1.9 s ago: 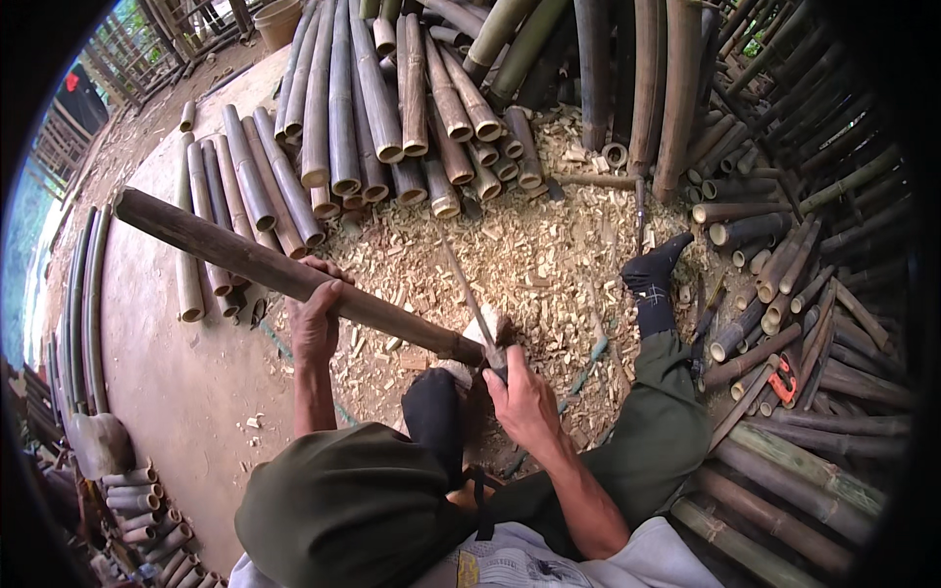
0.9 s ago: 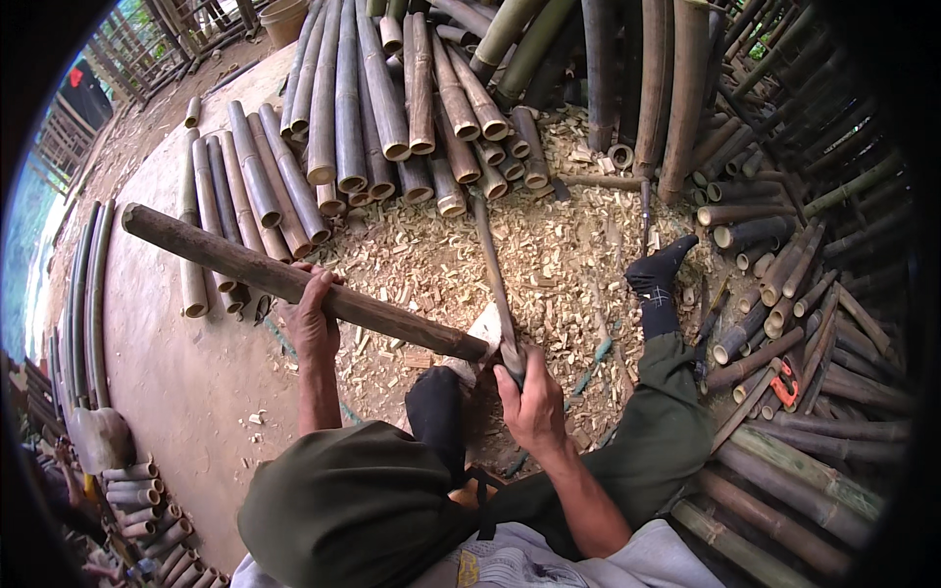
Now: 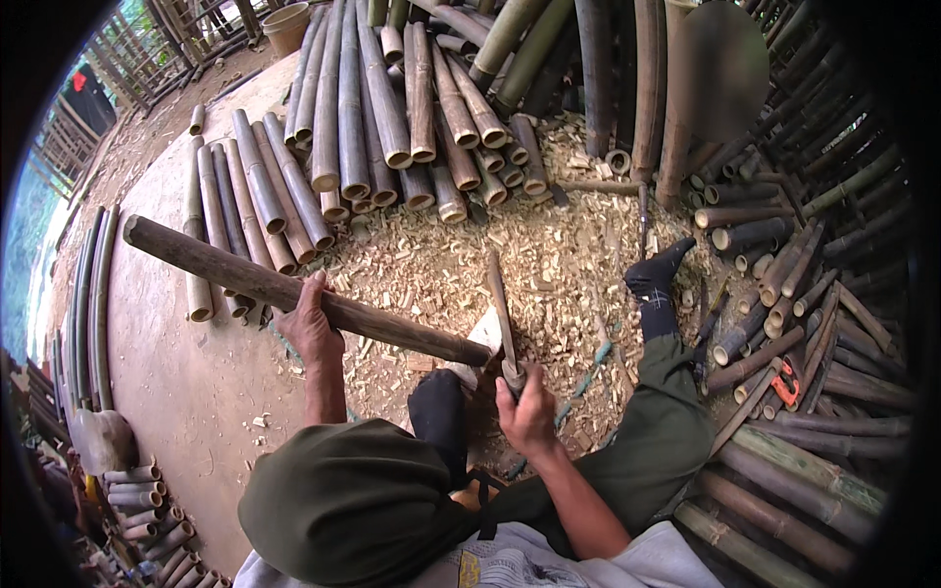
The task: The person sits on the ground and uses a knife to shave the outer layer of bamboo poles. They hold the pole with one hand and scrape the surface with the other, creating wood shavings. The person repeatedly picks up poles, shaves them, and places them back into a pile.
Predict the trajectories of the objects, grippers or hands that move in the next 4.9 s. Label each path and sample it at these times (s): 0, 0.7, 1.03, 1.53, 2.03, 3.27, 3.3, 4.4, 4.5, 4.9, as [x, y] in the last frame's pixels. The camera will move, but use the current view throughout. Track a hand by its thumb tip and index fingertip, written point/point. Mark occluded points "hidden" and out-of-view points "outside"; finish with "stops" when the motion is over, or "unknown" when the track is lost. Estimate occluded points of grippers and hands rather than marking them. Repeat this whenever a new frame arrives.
long-bladed knife: [503, 320] [478, 311] [488, 320] [490, 302] [491, 288] [501, 325] [500, 327] [500, 276] [526, 239] [493, 296]
brown bamboo pole: [309, 300] [301, 298] [296, 293] [294, 311] [295, 303] [290, 228] [285, 229] [303, 207] [300, 207] [293, 212]
left hand: [315, 270]/[303, 275] [321, 284]/[301, 273] [328, 285]/[305, 272] [297, 279]/[276, 279] [309, 289]/[289, 272] [281, 243]/[269, 215] [285, 239]/[273, 209] [335, 263]/[316, 206] [328, 258]/[314, 204] [332, 255]/[315, 207]
right hand: [494, 379]/[510, 372] [488, 376]/[505, 364] [501, 381]/[520, 376] [504, 376]/[521, 367] [500, 365]/[516, 357] [507, 384]/[520, 377] [509, 380]/[521, 374] [517, 355]/[526, 346] [526, 347]/[539, 326] [500, 356]/[513, 353]

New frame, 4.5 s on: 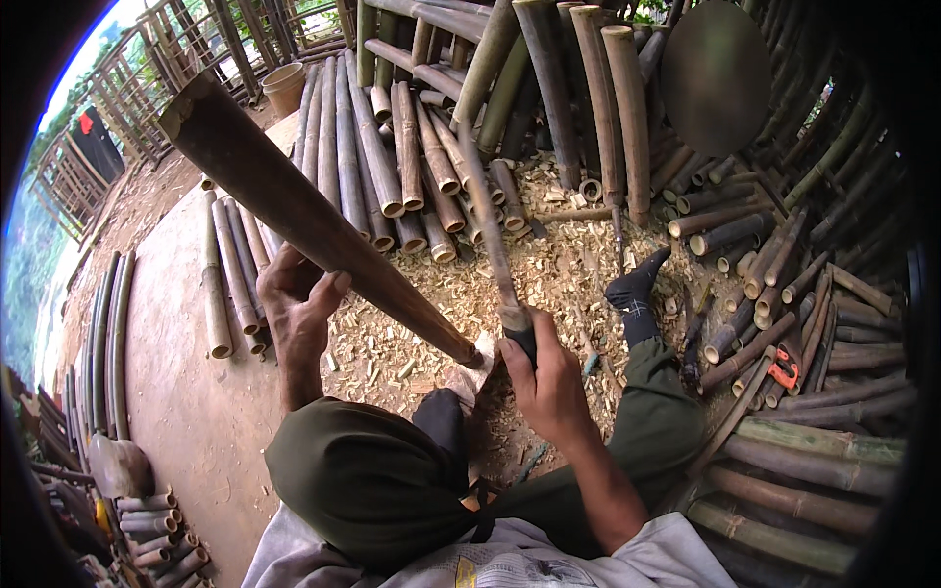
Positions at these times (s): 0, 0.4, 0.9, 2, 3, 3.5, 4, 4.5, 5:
long-bladed knife: [498, 257] [487, 317] [501, 376] [475, 338] [490, 351] [504, 367] [504, 296] [524, 295] [488, 312]
brown bamboo pole: [324, 237] [322, 239] [325, 240] [322, 238] [338, 229] [342, 231] [302, 267] [311, 257] [311, 243]
left hand: [344, 274]/[333, 236] [348, 269]/[335, 237] [354, 277]/[336, 240] [360, 269]/[329, 254] [377, 260]/[341, 243] [378, 252]/[348, 229] [315, 289]/[298, 253] [343, 293]/[322, 251] [352, 283]/[331, 245]
right hand: [506, 344]/[518, 329] [496, 369]/[509, 368] [503, 407]/[516, 399] [487, 378]/[504, 369] [502, 390]/[517, 385] [507, 387]/[520, 375] [500, 378]/[512, 359] [502, 379]/[520, 364] [500, 388]/[514, 381]

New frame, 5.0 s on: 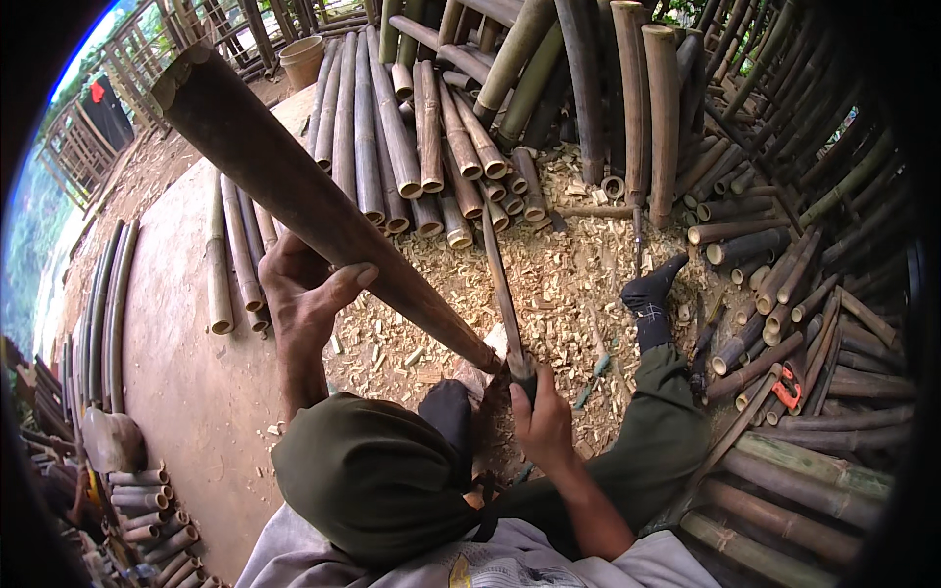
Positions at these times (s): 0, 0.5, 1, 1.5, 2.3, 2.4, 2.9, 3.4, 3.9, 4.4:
long-bladed knife: [506, 306] [534, 349] [553, 356] [551, 358] [552, 355] [552, 356] [553, 353] [562, 360] [561, 361] [555, 356]
brown bamboo pole: [324, 220] [352, 225] [408, 222] [413, 103] stops
dark gray bamboo pole: [260, 185] [260, 185] [260, 185] [260, 185] [260, 185] [260, 185] [260, 185] [265, 179] [270, 177] [291, 232]
left hand: [368, 268]/[347, 225] [467, 340]/[444, 306] [436, 262]/[408, 253] [458, 299]/[447, 292] [486, 374]/[470, 351] [487, 373]/[469, 352] [473, 355]/[458, 339] [321, 239]/[301, 240] [300, 227]/[295, 234] [279, 235]/[302, 230]
right hand: [513, 386]/[527, 379] [533, 393]/[535, 395] [543, 395]/[544, 399] [540, 394]/[542, 400] [539, 395]/[542, 396] [538, 394]/[542, 396] [539, 391]/[541, 395] [551, 399]/[552, 406] [548, 401]/[550, 409] [544, 397]/[550, 396]

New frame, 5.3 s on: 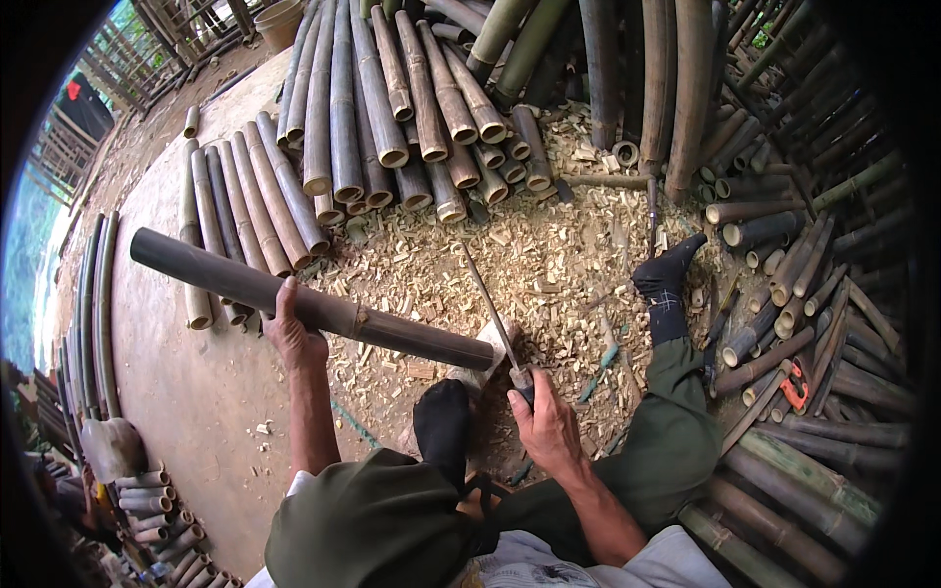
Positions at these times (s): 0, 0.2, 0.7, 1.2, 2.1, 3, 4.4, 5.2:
long-bladed knife: [497, 323] [499, 333] [502, 350] [494, 341] [499, 349] [503, 347] [486, 310] [481, 310]
left hand: [293, 279]/[286, 283] [299, 275]/[287, 280] [310, 272]/[299, 270] [316, 279]/[303, 269] [290, 274]/[279, 271] [300, 288]/[282, 269] [282, 287]/[270, 272] [274, 273]/[259, 274]

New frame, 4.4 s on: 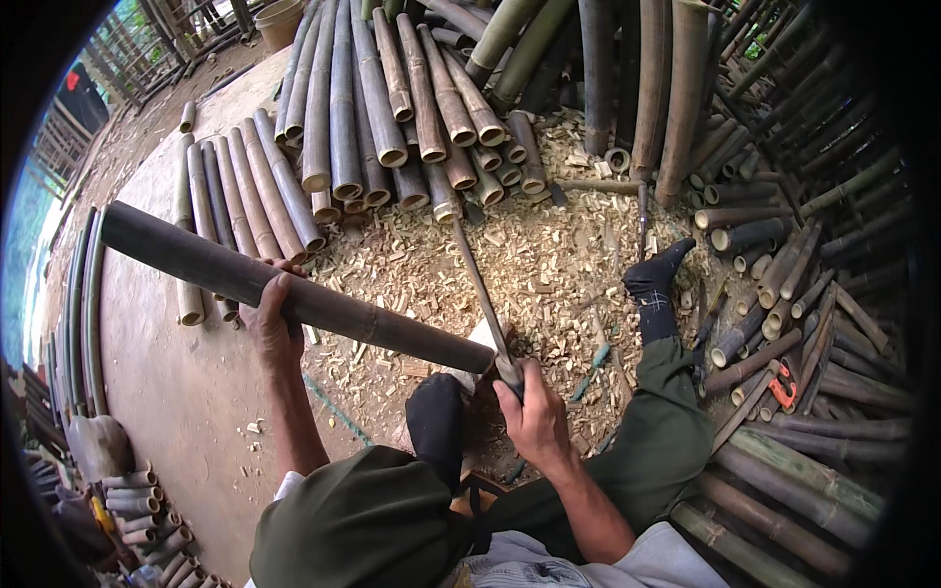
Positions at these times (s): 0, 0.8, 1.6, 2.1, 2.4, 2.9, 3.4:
long-bladed knife: [487, 306] [482, 305] [494, 308] [492, 297] [495, 342] [487, 319] [488, 314]
left hand: [284, 276]/[271, 261] [275, 262]/[259, 263] [263, 249]/[256, 255] [277, 240]/[265, 242] [273, 250]/[266, 247] [280, 253]/[262, 235] [255, 249]/[234, 253]
right hand: [499, 384]/[517, 373] [496, 383]/[513, 377] [507, 382]/[523, 375] [500, 378]/[514, 368] [504, 397]/[522, 393] [500, 377]/[515, 367] [503, 378]/[518, 371]

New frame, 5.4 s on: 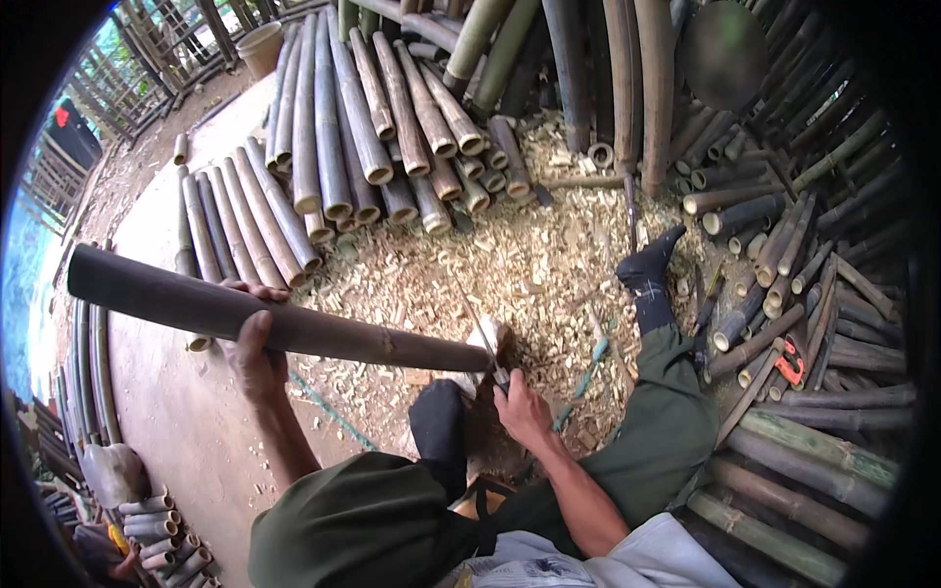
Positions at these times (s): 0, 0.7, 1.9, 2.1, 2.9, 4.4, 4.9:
long-bladed knife: [484, 338] [518, 341] [486, 332] [488, 337] [477, 333] [480, 296] [493, 292]
dark gray bamboo pole: [279, 326] [182, 247] [306, 339] [302, 329] [302, 322] [293, 332] [290, 328]
left hand: [264, 317]/[242, 284] [220, 278]/[203, 258] [256, 299]/[253, 303] [256, 291]/[253, 295] [250, 290]/[241, 290] [240, 295]/[234, 297] [244, 303]/[234, 286]
right hand: [496, 388]/[509, 383] [510, 386]/[519, 382] [496, 391]/[509, 374] [500, 387]/[515, 383] [498, 388]/[515, 385] [500, 372]/[515, 363] [501, 369]/[514, 357]

